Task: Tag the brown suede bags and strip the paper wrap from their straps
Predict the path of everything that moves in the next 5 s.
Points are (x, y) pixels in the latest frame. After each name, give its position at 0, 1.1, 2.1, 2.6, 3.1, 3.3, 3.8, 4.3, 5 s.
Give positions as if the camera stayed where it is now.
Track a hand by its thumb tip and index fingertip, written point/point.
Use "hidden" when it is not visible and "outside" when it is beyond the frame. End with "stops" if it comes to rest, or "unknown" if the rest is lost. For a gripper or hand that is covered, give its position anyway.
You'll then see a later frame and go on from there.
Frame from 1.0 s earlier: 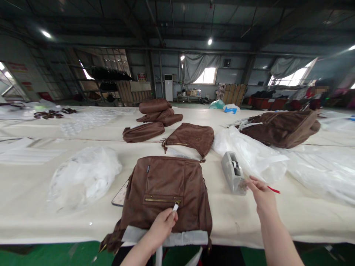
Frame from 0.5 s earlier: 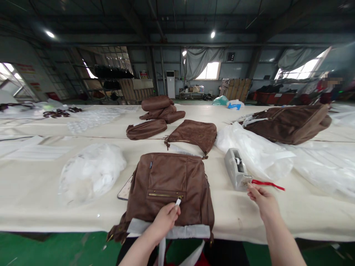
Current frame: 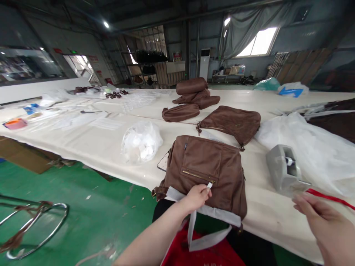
small white paper tag: (210, 185) (209, 188) (208, 190) (209, 190) (211, 192) (210, 193) (210, 193) (215, 188) (214, 187)
right hand: (285, 197)/(286, 198) (209, 191)/(211, 196) (207, 193)/(210, 201) (215, 190)/(214, 199) (210, 194)/(213, 205) (210, 195)/(210, 204) (208, 192)/(208, 202) (214, 186)/(212, 195) (243, 190)/(241, 189)

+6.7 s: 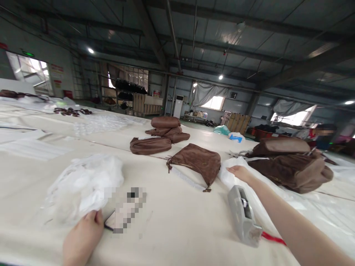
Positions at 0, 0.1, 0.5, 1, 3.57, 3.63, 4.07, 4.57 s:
flat brown suede shoulder bag: (197, 161) (197, 161) (197, 161) (197, 161) (208, 216) (206, 215) stops
small white paper tag: hidden hidden hidden hidden (91, 201) (93, 195) (158, 198) (137, 207)
left hand: (102, 212)/(100, 221) (100, 212)/(99, 222) (97, 214)/(98, 221) (99, 214)/(98, 220) (95, 196)/(95, 196) (105, 191)/(104, 192) (158, 200)/(154, 198) (135, 209)/(133, 208)

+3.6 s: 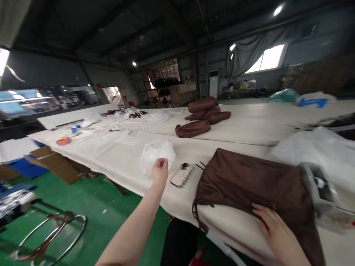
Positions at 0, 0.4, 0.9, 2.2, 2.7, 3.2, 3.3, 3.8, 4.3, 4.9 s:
small white paper tag: (162, 163) (204, 167) (190, 173) (261, 209) (259, 208) (265, 203) (264, 201) (262, 202) (264, 200) (266, 203)
left hand: (167, 161)/(167, 161) (204, 168)/(201, 167) (189, 174)/(187, 173) (259, 211)/(262, 210) (258, 210)/(262, 211) (267, 206)/(271, 209) (267, 205)/(270, 208) (264, 205)/(268, 207) (263, 205)/(268, 203) (261, 206)/(264, 201)
right hand: (260, 224)/(256, 216) (260, 224)/(256, 216) (260, 227)/(257, 217) (279, 217)/(281, 221) (275, 211)/(275, 213) (272, 211)/(270, 213) (273, 213)/(268, 210) (270, 207)/(268, 210) (273, 202)/(269, 206) (265, 201)/(265, 209)

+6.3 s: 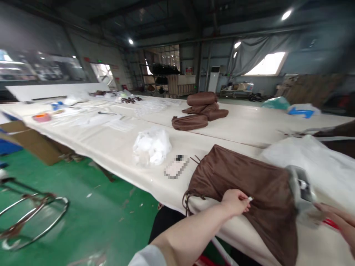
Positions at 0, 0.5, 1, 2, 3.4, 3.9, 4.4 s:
small white paper tag: (250, 199) (250, 200) (248, 196) (248, 198) (249, 201) (258, 197) (258, 197)
left hand: (248, 201)/(250, 202) (247, 202)/(250, 201) (244, 200)/(246, 191) (245, 199)/(249, 200) (254, 196)/(251, 193) stops

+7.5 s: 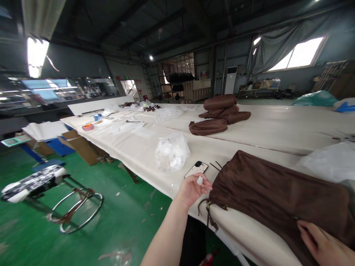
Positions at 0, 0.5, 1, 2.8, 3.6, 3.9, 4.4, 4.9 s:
long white paper strip: (200, 180) hidden hidden (293, 205) (218, 190) (232, 191) (220, 182) (200, 220)
left hand: (199, 180)/(205, 180) (163, 185)/(172, 181) (212, 182)/(212, 185) unknown

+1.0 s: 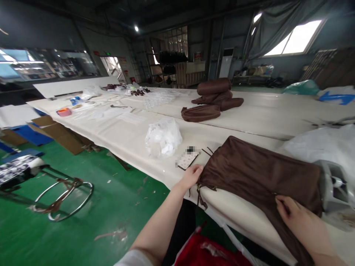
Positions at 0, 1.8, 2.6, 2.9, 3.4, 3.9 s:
long white paper strip: hidden (278, 185) (209, 175) (222, 175) (211, 167) (191, 203)
right hand: (280, 204)/(279, 201) (292, 220)/(282, 200) (217, 195)/(219, 197) (214, 197)/(215, 202) (205, 203)/(208, 208) (215, 215)/(214, 213)

